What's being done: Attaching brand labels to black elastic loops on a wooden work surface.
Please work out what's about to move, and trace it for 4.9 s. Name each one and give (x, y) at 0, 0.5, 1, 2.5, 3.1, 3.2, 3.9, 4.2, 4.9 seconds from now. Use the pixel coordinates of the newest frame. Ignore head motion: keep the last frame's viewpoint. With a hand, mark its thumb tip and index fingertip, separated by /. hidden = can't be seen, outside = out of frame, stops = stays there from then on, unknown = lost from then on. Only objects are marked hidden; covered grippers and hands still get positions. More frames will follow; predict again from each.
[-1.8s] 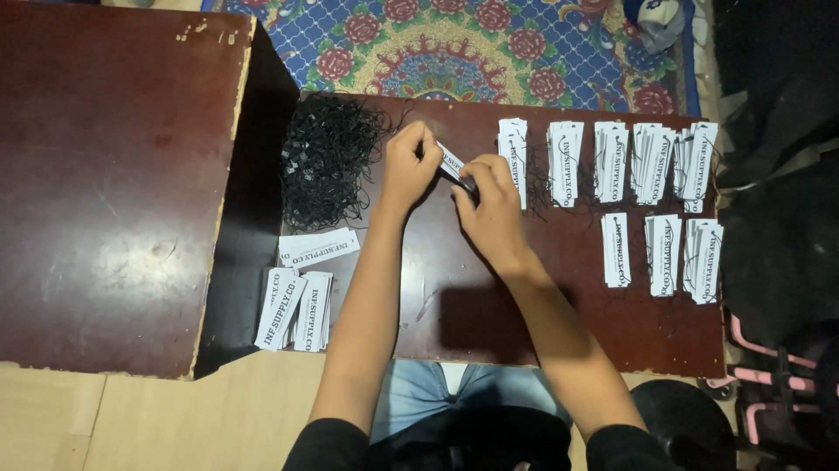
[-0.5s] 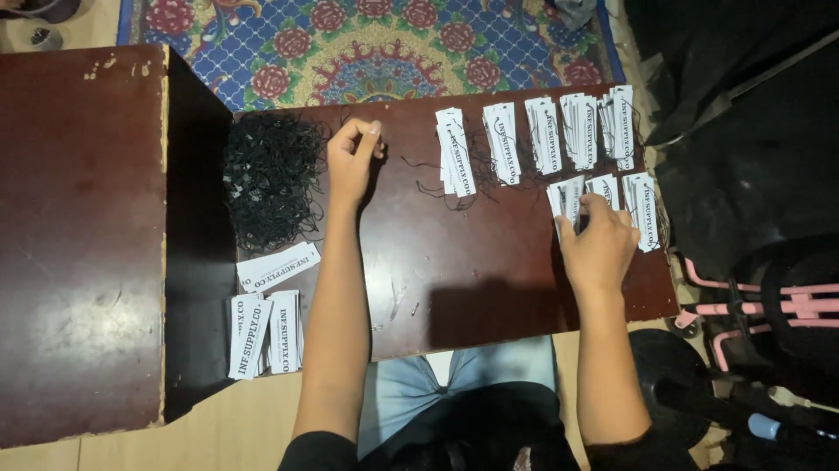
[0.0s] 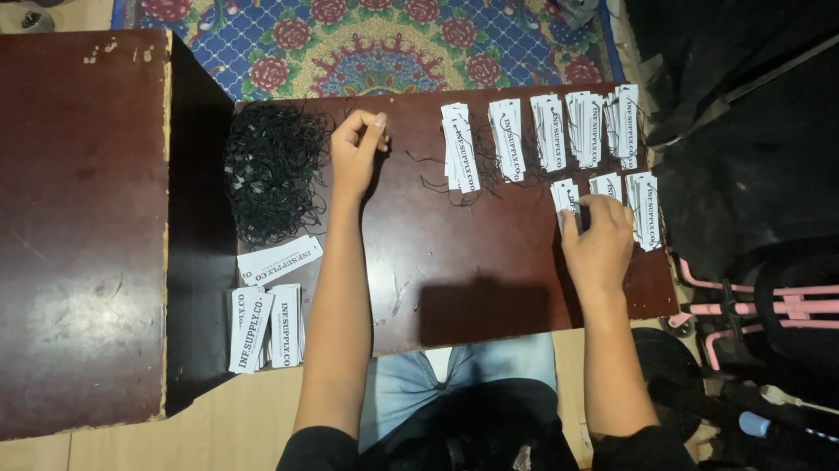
black elastic loop: hidden hidden hidden (384, 159) (412, 155) (417, 158) (410, 151) (411, 146) (394, 145)
left hand: (384, 115)/(386, 133) (383, 117)/(386, 132) (285, 122)/(319, 144) (324, 119)/(341, 143) (389, 135)/(409, 143) (385, 133)/(402, 144) (399, 133)/(425, 136) (402, 135)/(415, 147) (403, 134)/(406, 128)
right hand: (566, 215)/(582, 203) (557, 213)/(569, 206) (386, 215)/(382, 205) (424, 153)/(418, 149) (434, 152)/(429, 142) (445, 156)/(439, 146) (414, 148)/(413, 143) (422, 141)/(423, 140) (367, 173)/(369, 174)

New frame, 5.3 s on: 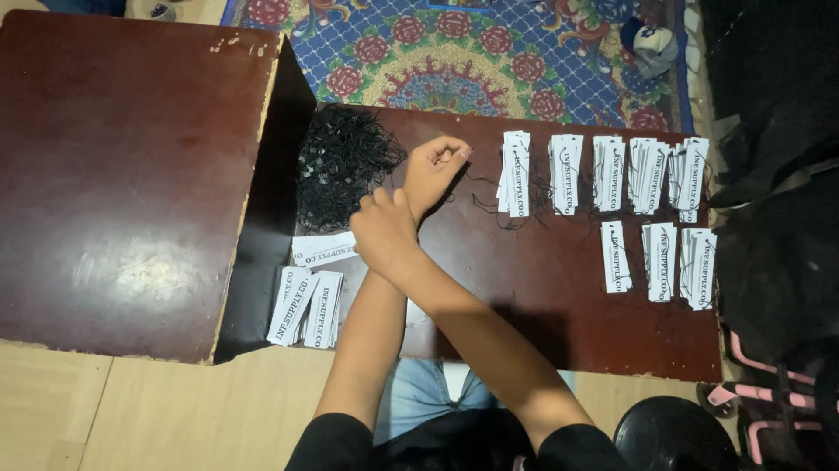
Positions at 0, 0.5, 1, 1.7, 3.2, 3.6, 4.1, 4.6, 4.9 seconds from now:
white brand label: (326, 249) (346, 218) (482, 189) (483, 187) (469, 158) (470, 157) (527, 174) (618, 252) (619, 252)
black elastic loop: (465, 161) (461, 155) (469, 155) (477, 162) (471, 165) (471, 164) (530, 185) (624, 257) (625, 257)
left hand: (467, 151)/(470, 147) (466, 147)/(469, 145) (472, 151)/(477, 146) (475, 160)/(487, 156) (450, 132)/(450, 126) (453, 133)/(453, 127) (448, 129)/(454, 125) stops
right hand: (360, 244)/(365, 230) (374, 220)/(366, 209) (480, 170)/(494, 155) (481, 163)/(487, 147) (464, 178)/(479, 169) (468, 177)/(479, 166) (513, 195)/(539, 175) (612, 276)/(634, 263) (609, 266)/(634, 259)

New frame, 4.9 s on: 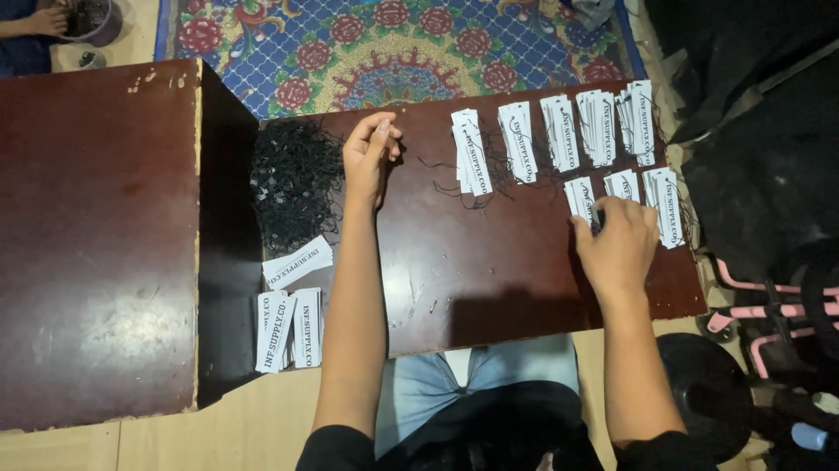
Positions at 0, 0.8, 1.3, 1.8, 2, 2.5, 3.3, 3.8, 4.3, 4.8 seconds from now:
black elastic loop: hidden hidden hidden hidden (347, 165) (355, 168) (376, 149) (383, 162) (383, 162) (390, 157)
left hand: (385, 123)/(392, 116) (307, 127)/(346, 156) (310, 126)/(345, 156) (316, 158)/(319, 164) (330, 159)/(335, 164) (330, 153)/(336, 157) (321, 134)/(324, 146) (374, 137)/(393, 162) (353, 133)/(363, 155) (388, 137)/(401, 150)
right hand: (576, 224)/(598, 212) (460, 212)/(466, 205) (372, 180)/(366, 155) (375, 182)/(354, 169) (371, 183)/(359, 177) (368, 177)/(367, 172) (430, 153)/(414, 151) (396, 161)/(387, 159) (407, 161)/(400, 162) (398, 166)/(391, 161)

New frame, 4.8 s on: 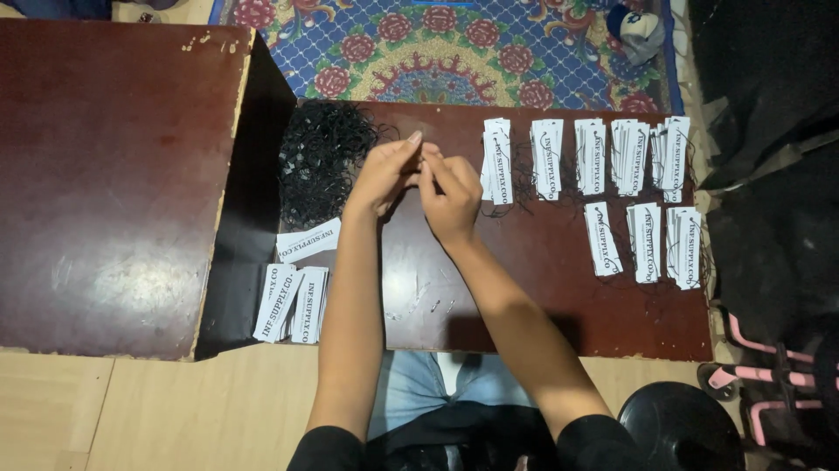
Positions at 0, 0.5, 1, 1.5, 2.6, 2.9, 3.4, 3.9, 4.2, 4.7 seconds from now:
white brand label: (309, 241) (309, 241) (309, 241) (309, 242) (441, 193) (448, 187) (455, 180) stops
black elastic loop: (422, 153) (397, 144) (435, 144) (425, 143) (422, 141) (440, 148) (447, 154) stops
left hand: (424, 133)/(434, 149) (338, 117)/(349, 114) (439, 147)/(434, 147) (421, 140)/(426, 142) (414, 133)/(425, 136) (430, 148)/(440, 147) (443, 161)/(456, 155) stops
right hand: (429, 163)/(424, 156) (449, 168)/(444, 173) (351, 206)/(347, 204) (341, 237)/(334, 224) (452, 169)/(445, 157) (456, 161)/(452, 147) (456, 160)/(457, 140) (462, 157)/(462, 147) (459, 158)/(460, 149) (455, 159)/(454, 150)

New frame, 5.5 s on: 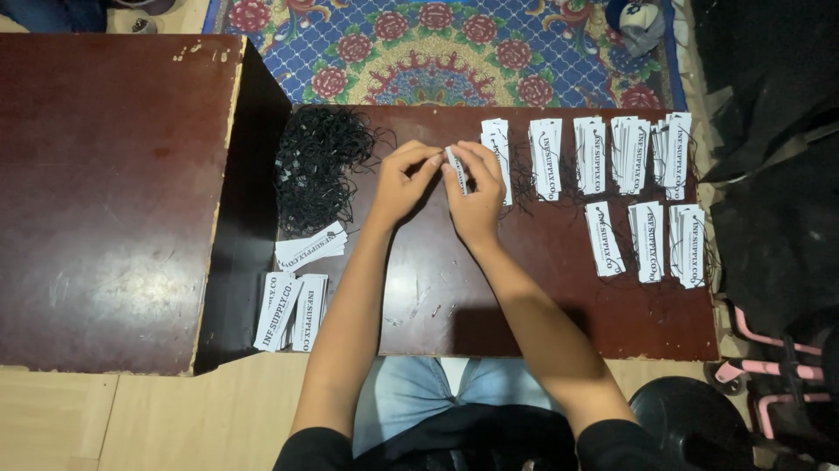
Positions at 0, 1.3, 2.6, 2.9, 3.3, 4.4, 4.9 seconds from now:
white brand label: (458, 173) (454, 175) (429, 153) (436, 162) (455, 160) (599, 231) (603, 237)
black elastic loop: (444, 157) (446, 159) (426, 169) (436, 163) (459, 168) (605, 243) (608, 237)
left hand: (440, 155)/(449, 154) (440, 167)/(452, 159) (405, 132)/(406, 132) (416, 133)/(417, 132) (397, 128)/(418, 134) (401, 128)/(423, 141) (370, 130)/(373, 123)
right hand: (447, 164)/(451, 148) (446, 167)/(447, 155) (433, 191)/(432, 191) (430, 181)/(440, 166) (454, 177)/(463, 166) (595, 252)/(602, 242) (420, 247)/(419, 235)

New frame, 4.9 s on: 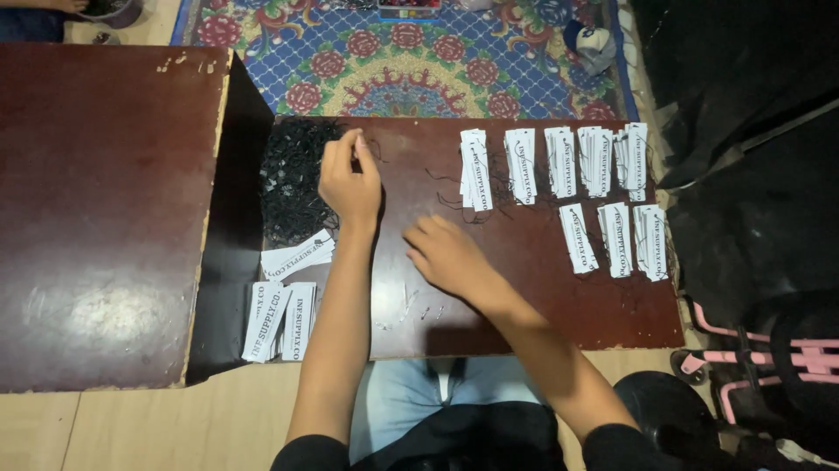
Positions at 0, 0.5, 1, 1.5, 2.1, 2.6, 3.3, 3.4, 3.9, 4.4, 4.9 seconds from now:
black elastic loop: hidden hidden hidden (299, 142) (422, 182) (422, 189) (423, 177) (417, 176) (387, 208) (409, 160) (411, 165)
left hand: (359, 140)/(362, 133) (283, 179)/(270, 149) (302, 160)/(291, 146) (307, 143)/(299, 139) (418, 176)/(412, 180) (420, 180)/(400, 202) (419, 160)/(428, 195) (413, 164)/(421, 173) (353, 147)/(359, 154) (410, 157)/(412, 156) (408, 163)/(412, 162)
right hand: (409, 253)/(407, 241) (391, 224)/(390, 215) (394, 221)/(391, 211) (395, 220)/(392, 211) (418, 192)/(421, 172) (420, 192)/(415, 184) (427, 186)/(426, 181) (420, 194)/(415, 192) (416, 222)/(413, 241) (358, 241)/(351, 243) (322, 251)/(317, 251)

